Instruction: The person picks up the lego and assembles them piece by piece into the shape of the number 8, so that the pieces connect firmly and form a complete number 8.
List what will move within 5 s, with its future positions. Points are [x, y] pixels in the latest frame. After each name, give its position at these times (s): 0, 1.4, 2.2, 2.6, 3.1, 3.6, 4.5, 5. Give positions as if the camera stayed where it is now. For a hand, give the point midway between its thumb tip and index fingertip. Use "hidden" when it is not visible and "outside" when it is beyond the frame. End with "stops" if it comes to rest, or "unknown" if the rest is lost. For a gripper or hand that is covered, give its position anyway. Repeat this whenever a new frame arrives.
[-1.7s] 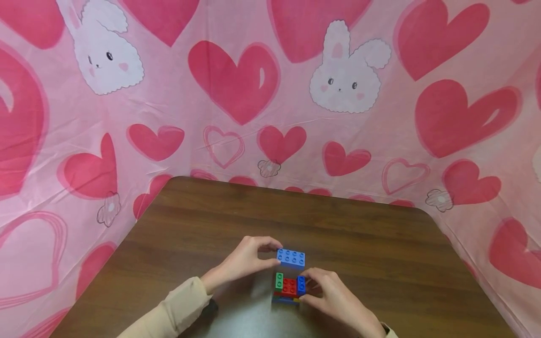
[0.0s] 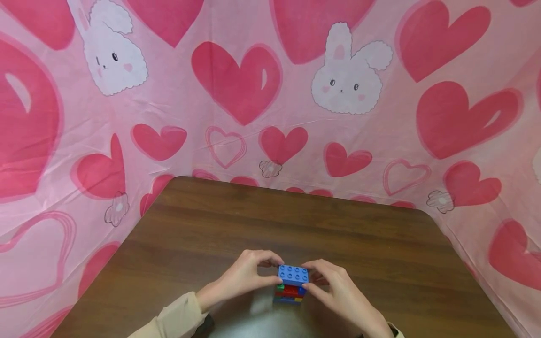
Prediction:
light blue 2x4 lego brick: [293, 274] [292, 278] [293, 277] [293, 277] [294, 278] [293, 278] [293, 264] [291, 256]
multicolored lego assembly: [290, 293] [290, 293] [290, 293] [290, 293] [290, 293] [290, 293] [289, 286] [287, 282]
left hand: [283, 276] [282, 283] [283, 283] [282, 282] [283, 283] [282, 283] [284, 269] [281, 261]
right hand: [301, 280] [301, 284] [302, 285] [301, 285] [302, 286] [300, 283] [301, 267] [300, 262]

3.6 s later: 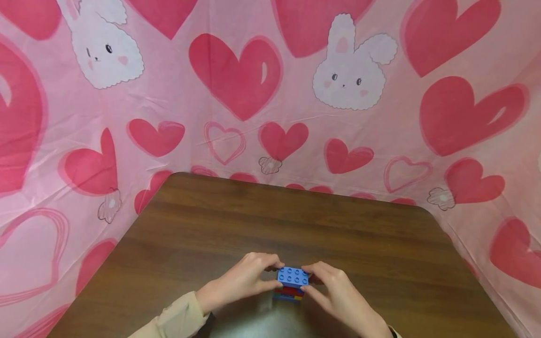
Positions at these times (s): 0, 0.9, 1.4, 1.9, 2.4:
light blue 2x4 lego brick: [293, 277] [294, 263] [291, 255] [288, 250] [287, 247]
multicolored lego assembly: [290, 294] [289, 286] [288, 281] [286, 276] [286, 273]
left hand: [283, 283] [284, 268] [281, 260] [276, 254] [277, 252]
right hand: [301, 283] [301, 266] [300, 261] [298, 260] [296, 256]

